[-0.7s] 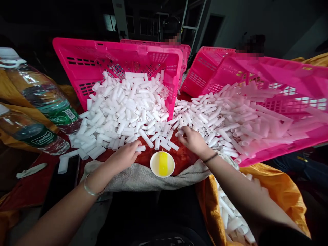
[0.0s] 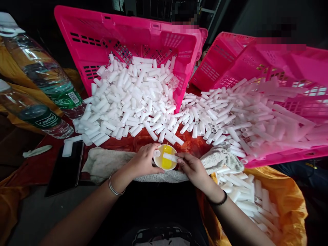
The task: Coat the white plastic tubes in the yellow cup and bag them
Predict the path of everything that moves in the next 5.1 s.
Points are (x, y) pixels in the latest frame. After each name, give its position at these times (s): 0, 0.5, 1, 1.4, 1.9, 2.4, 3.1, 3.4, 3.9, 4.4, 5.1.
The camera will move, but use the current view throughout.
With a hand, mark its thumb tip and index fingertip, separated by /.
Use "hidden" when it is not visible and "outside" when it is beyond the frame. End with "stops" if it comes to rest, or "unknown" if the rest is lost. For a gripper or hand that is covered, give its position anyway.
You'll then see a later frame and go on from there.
short white plastic tube cap: (157, 154) (157, 153) (156, 153) (160, 153) (180, 181) (211, 209) hidden hidden hidden hidden hidden
white plastic tube: (171, 157) (169, 158) (170, 160) (177, 155) (189, 181) (228, 208) hidden hidden hidden hidden hidden
short white plastic tube cap: hidden hidden hidden hidden hidden hidden (149, 142) (151, 139) (157, 153) stops
white plastic tube: hidden hidden hidden hidden hidden hidden (186, 134) (184, 134) (170, 158) (172, 161) (171, 162)
left hand: (163, 172)/(161, 147) (163, 172)/(161, 147) (162, 172)/(160, 147) (162, 155)/(164, 149) (184, 184)/(178, 193) (185, 200)/(188, 182) (148, 143)/(151, 141) (152, 143)/(154, 140) (164, 173)/(161, 146) stops
right hand: (178, 160)/(174, 155) (175, 163)/(172, 161) (177, 163)/(173, 161) (182, 158)/(180, 153) (192, 170)/(189, 181) (234, 200)/(233, 205) (192, 142)/(185, 137) (184, 135)/(185, 133) (176, 162)/(170, 158) stops

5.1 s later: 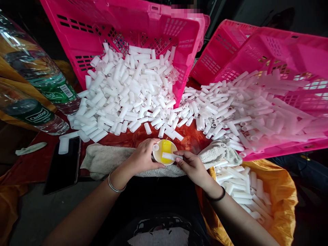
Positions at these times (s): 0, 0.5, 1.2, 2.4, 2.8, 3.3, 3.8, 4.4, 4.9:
short white plastic tube cap: (156, 148) (160, 148) (189, 192) hidden hidden hidden hidden hidden hidden
white plastic tube: (172, 156) (178, 150) (207, 188) hidden hidden hidden hidden hidden hidden
short white plastic tube cap: hidden hidden hidden (136, 147) (134, 156) (138, 156) (156, 147) stops
white plastic tube: hidden hidden hidden (179, 152) (166, 194) (167, 196) (169, 145) (172, 151) (169, 156)
left hand: (163, 166)/(161, 141) (160, 150)/(163, 143) (186, 194)/(187, 180) (135, 149)/(138, 148) (135, 155)/(138, 151) (141, 157)/(141, 155) (163, 165)/(160, 140) stops
right hand: (176, 159)/(172, 154) (182, 153)/(180, 148) (216, 174)/(215, 188) (187, 147)/(188, 149) (190, 180)/(187, 177) (165, 197)/(168, 202) (175, 149)/(169, 142) (178, 155)/(173, 149) (175, 159)/(173, 158)

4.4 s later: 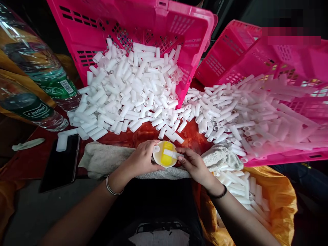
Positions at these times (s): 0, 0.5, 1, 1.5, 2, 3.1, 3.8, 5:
short white plastic tube cap: (156, 148) (155, 147) (157, 146) (173, 166) hidden hidden hidden hidden
white plastic tube: (173, 154) (170, 159) (183, 155) (186, 171) hidden hidden hidden hidden
short white plastic tube cap: hidden hidden hidden hidden (139, 124) (155, 151) (156, 150) (155, 148)
white plastic tube: hidden hidden hidden hidden hidden (173, 150) (172, 156) (170, 160)
left hand: (163, 169)/(161, 143) (162, 167)/(160, 142) (159, 151)/(161, 145) (176, 171)/(173, 169) (144, 128)/(144, 124) (161, 169)/(158, 145) (162, 169)/(161, 144) (162, 167)/(159, 144)
right hand: (179, 158)/(174, 151) (176, 163)/(173, 161) (185, 159)/(184, 153) (185, 160)/(183, 168) (218, 151)/(217, 154) (176, 152)/(171, 148) (175, 159)/(171, 154) (178, 166)/(175, 166)

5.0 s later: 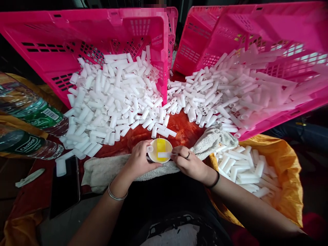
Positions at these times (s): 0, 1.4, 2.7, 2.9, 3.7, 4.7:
thin yellow stick: hidden hidden (166, 139) (166, 139) (170, 157) (160, 139)
left hand: (161, 164)/(152, 144) (156, 167)/(148, 135) (158, 165)/(151, 137) (158, 165)/(151, 136) (159, 166)/(151, 137) (147, 123)/(152, 121)

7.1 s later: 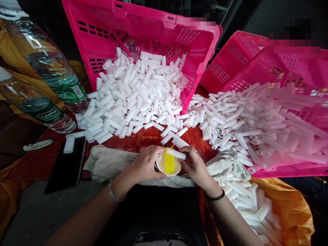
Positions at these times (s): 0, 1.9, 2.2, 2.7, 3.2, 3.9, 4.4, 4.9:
paper cup with yellow insert: (169, 163) (169, 160) (169, 160) (170, 162) (169, 162) (170, 163) (176, 165) (176, 165)
short white plastic tube cap: hidden (147, 126) (143, 148) (160, 155) (159, 155) (159, 156) (162, 150) (177, 173)
white plastic tube: hidden hidden (197, 147) (175, 154) (173, 155) (177, 156) (184, 154) (188, 175)
left hand: (166, 176)/(164, 152) (144, 130)/(147, 128) (145, 151)/(146, 146) (165, 176)/(165, 151) (164, 175)/(164, 151) (163, 176)/(165, 151) (162, 153)/(165, 150) (179, 173)/(179, 173)
right hand: (179, 158)/(178, 151) (206, 128)/(208, 129) (197, 148)/(198, 147) (180, 158)/(174, 152) (180, 159)/(176, 155) (179, 157)/(179, 155) (189, 158)/(189, 154) (188, 158)/(187, 170)

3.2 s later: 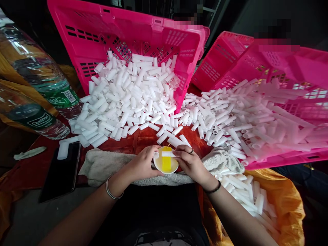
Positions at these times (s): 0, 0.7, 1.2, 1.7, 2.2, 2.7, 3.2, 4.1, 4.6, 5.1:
short white plastic tube cap: (156, 155) (156, 156) (158, 150) (174, 170) hidden hidden hidden hidden hidden hidden
white plastic tube: (170, 154) (173, 154) (179, 152) (183, 171) hidden hidden hidden hidden hidden hidden
short white plastic tube cap: hidden hidden hidden hidden (136, 127) (134, 146) (153, 155) (156, 155) (155, 152) (175, 175)
white plastic tube: hidden hidden hidden hidden hidden (190, 147) (172, 156) (171, 157) (178, 154) (185, 176)
left hand: (162, 174)/(161, 150) (161, 175)/(161, 151) (159, 153)/(161, 149) (175, 171)/(175, 170) (137, 129)/(136, 125) (138, 147)/(139, 143) (163, 169)/(160, 150) (163, 177)/(162, 150) (161, 160)/(159, 151) (178, 178)/(175, 180)
right hand: (176, 157)/(172, 154) (175, 156)/(175, 153) (184, 155)/(184, 151) (182, 155)/(182, 167) (211, 153)/(214, 159) (191, 145)/(194, 146) (177, 160)/(172, 153) (176, 160)/(174, 157) (181, 158)/(181, 153) (184, 161)/(185, 173)

